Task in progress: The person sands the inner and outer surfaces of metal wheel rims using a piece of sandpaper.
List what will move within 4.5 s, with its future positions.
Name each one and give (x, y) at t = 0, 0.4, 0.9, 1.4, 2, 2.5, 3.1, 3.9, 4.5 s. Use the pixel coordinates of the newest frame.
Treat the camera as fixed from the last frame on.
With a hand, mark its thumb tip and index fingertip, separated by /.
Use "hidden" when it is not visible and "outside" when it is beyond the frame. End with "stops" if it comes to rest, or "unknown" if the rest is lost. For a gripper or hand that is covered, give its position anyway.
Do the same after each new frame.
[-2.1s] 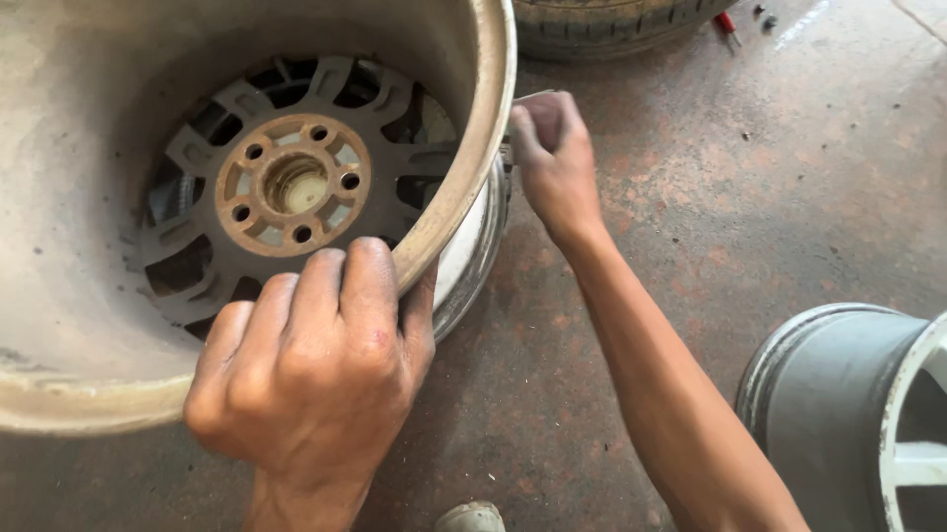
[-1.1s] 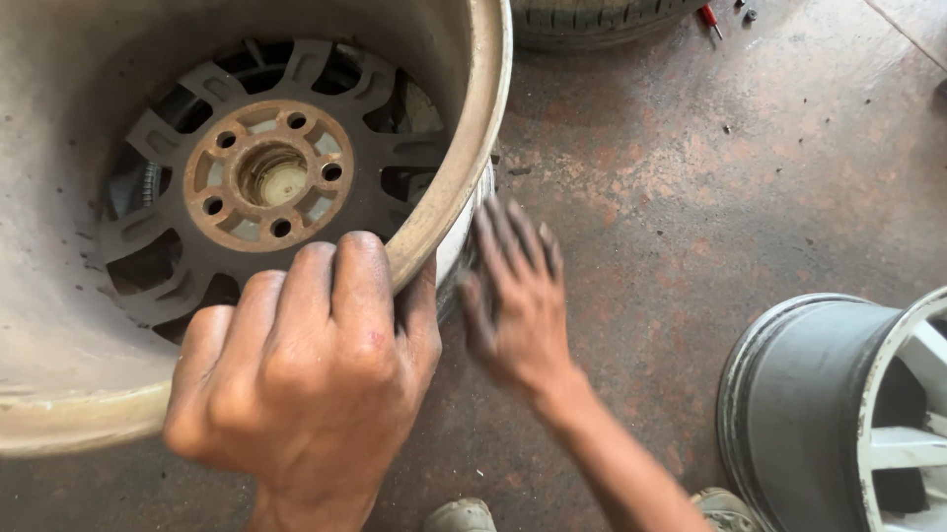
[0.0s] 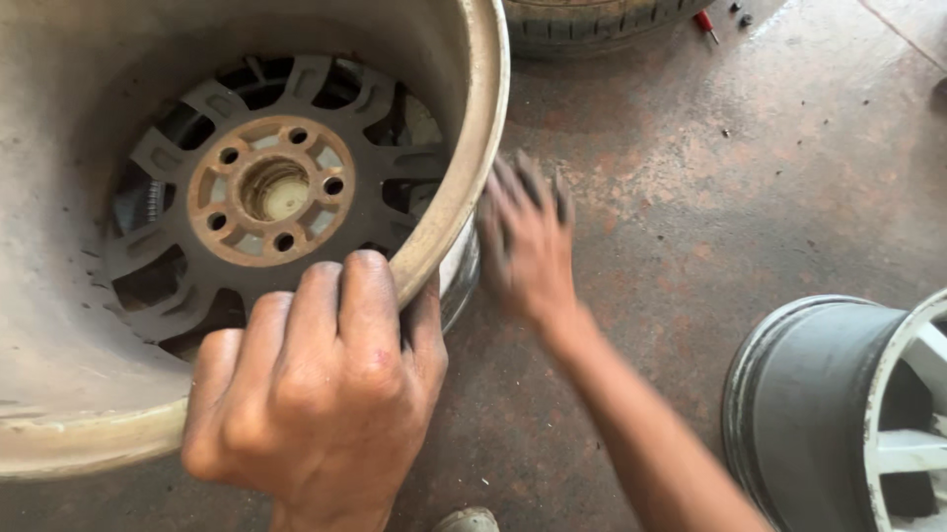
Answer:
piece of reddish-brown sandpaper: hidden hidden hidden hidden (587, 303) (524, 182) (511, 259) hidden hidden
left hand: (396, 264)/(362, 296) (400, 269)/(365, 290) (397, 264)/(362, 298) (398, 266)/(357, 285) (317, 422)/(235, 382) (402, 272)/(324, 319) (405, 323)/(338, 322) (408, 265)/(330, 330) (401, 291)/(326, 338)
right hand: (475, 226)/(486, 174) (474, 224)/(482, 176) (471, 273)/(478, 211) (510, 159)/(489, 160) (575, 290)/(578, 278) (486, 180)/(494, 188) (478, 218)/(503, 214) (474, 221)/(473, 201) (474, 275)/(477, 224)

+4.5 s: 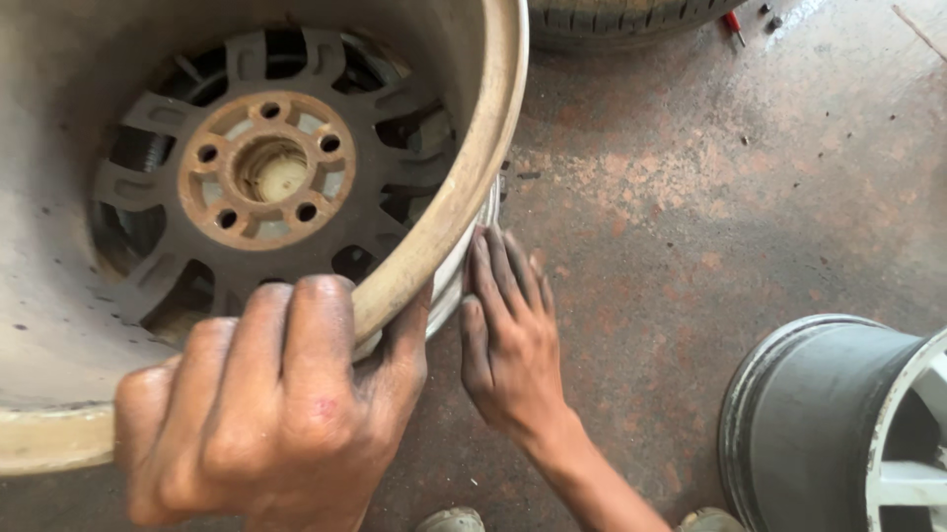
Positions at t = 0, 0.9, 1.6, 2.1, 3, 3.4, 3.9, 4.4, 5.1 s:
silver alloy wheel rim with rusty hub: (254, 171) (246, 176) (254, 172) (238, 171) (268, 174) (272, 168) (270, 179) (275, 201) (275, 188)
piece of reddish-brown sandpaper: hidden hidden hidden (494, 281) (499, 277) (502, 275) (513, 208) (521, 184) (528, 172)
left hand: (403, 287)/(317, 337) (393, 259)/(323, 315) (380, 276)/(314, 319) (409, 296)/(333, 326) (413, 334)/(350, 315) (422, 322)/(348, 315) (406, 317)/(342, 313) (416, 302)/(347, 320) (414, 297)/(343, 311)
right hand: (481, 272)/(486, 216) (484, 212)/(484, 164) (482, 159)/(476, 125) (480, 278)/(503, 253) (493, 154)/(504, 141) (487, 260)/(489, 259) (493, 223)/(506, 204) (497, 193)/(518, 166) (493, 187)/(501, 171)

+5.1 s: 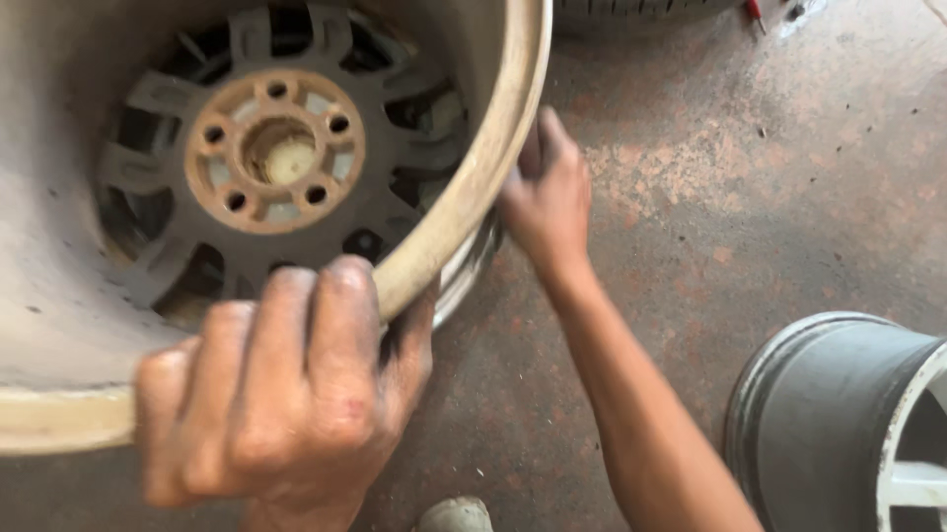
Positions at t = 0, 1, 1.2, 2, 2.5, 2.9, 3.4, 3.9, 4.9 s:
silver alloy wheel rim with rusty hub: (263, 157) (245, 137) (240, 136) (242, 146) (247, 138) (239, 134) (244, 149) (265, 151) (241, 141)
piece of reddish-brown sandpaper: (530, 151) (506, 236) (511, 211) (515, 178) (503, 248) (506, 223) (511, 125) (510, 81) (356, 514)
left hand: (408, 274)/(335, 286) (413, 223)/(339, 277) (409, 223)/(340, 273) (399, 259)/(336, 280) (380, 291)/(331, 282) (387, 272)/(324, 282) (378, 310)/(325, 291) (377, 337)/(326, 312) (424, 246)/(351, 264)
right hand: (493, 165)/(502, 150) (478, 219)/(492, 214) (482, 212)/(490, 209) (498, 164)/(505, 146) (489, 204)/(493, 191) (492, 190)/(522, 167) (485, 145)/(508, 116) (485, 104)/(505, 71) (388, 452)/(366, 420)

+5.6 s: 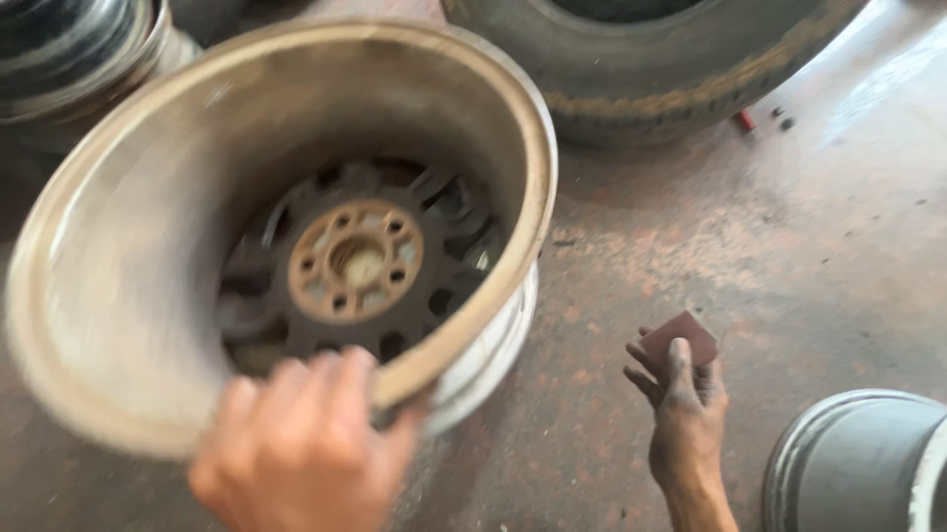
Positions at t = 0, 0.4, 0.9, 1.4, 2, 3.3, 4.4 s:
silver alloy wheel rim with rusty hub: (311, 244) (297, 291) (307, 323) (330, 355) (388, 405) (703, 468) (690, 294)
piece of reddish-brown sandpaper: (679, 346) (562, 83) (492, 209) (550, 246) (626, 308) hidden (706, 385)
left hand: (416, 396)/(350, 384) (47, 379)/(53, 352) (123, 412)/(170, 418) (149, 416)/(197, 419) (197, 476)/(244, 475) (536, 444)/(489, 467) (623, 250)/(563, 174)
right hand: (684, 344)/(676, 323) (550, 112)/(544, 89) (485, 220)/(481, 191) (548, 266)/(558, 241) (622, 319)/(628, 302) unknown

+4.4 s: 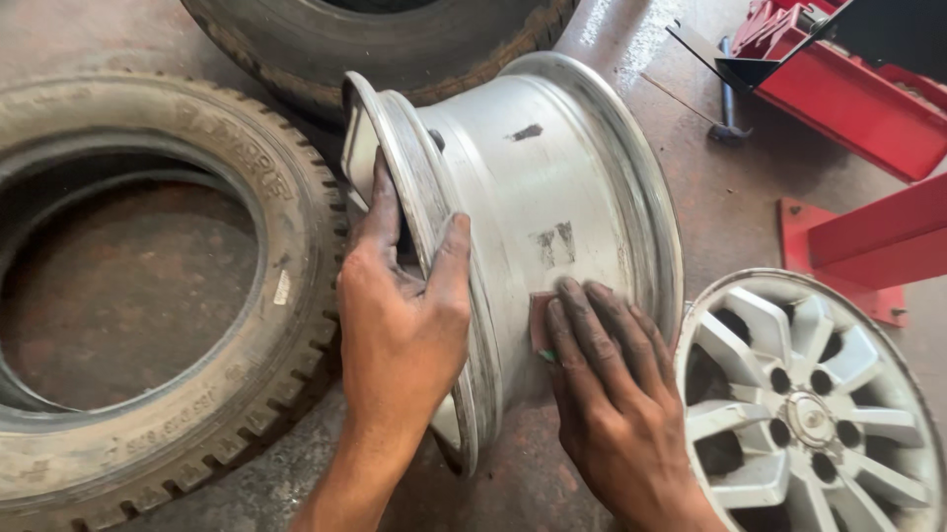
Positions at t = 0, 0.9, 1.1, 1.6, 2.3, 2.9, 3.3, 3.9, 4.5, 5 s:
silver alloy wheel rim with rusty hub: (518, 251) (516, 283) (508, 274) (504, 290) (515, 299) (516, 291) (523, 294) (534, 297) (536, 289) (528, 275)
piece of reddish-brown sandpaper: (550, 322) (534, 183) (533, 199) (529, 237) (514, 246) (519, 258) (523, 266) (548, 293) (479, 210) (526, 358)
left hand: (461, 226)/(396, 167) (481, 284)/(444, 214) (484, 298)/(447, 223) (485, 306)/(436, 226) (486, 319)/(440, 248) (490, 327)/(432, 251) (491, 330)/(434, 253) (454, 307)/(441, 246) (433, 279)/(421, 217) (429, 257)/(426, 207)
right hand: (564, 348)/(554, 291) (548, 226)/(541, 194) (559, 217)/(554, 195) (542, 239)/(538, 207) (546, 259)/(537, 227) (552, 261)/(548, 221) (549, 276)/(552, 251) (593, 265)/(560, 257) (432, 217)/(470, 223) (470, 320)/(497, 315)

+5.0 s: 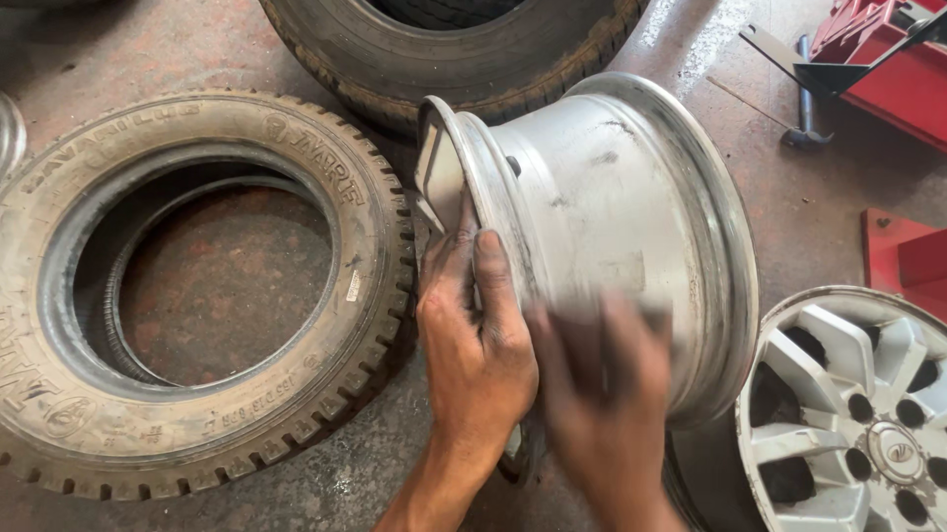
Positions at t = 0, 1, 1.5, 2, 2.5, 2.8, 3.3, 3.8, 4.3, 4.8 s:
silver alloy wheel rim with rusty hub: (589, 259) (579, 252) (577, 250) (589, 254) (577, 248) (574, 243) (565, 234) (566, 249) (571, 257) (582, 269)
left hand: (495, 240)/(487, 197) (470, 182)/(490, 174) (480, 207)/(476, 180) (475, 141)/(467, 133) (453, 110)/(458, 117) (443, 124)/(456, 135) (442, 131)/(456, 132) (449, 156)/(459, 158) (477, 222)/(485, 230) (478, 207)/(478, 206)
right hand: (526, 304)/(552, 301) (504, 301)/(505, 220) (502, 195)/(487, 170) (518, 229)/(504, 173) (552, 197)/(495, 152) (539, 164)/(479, 116) (555, 239)/(494, 201) (543, 214)/(492, 178) (519, 160)/(474, 117) (567, 218)/(479, 167)

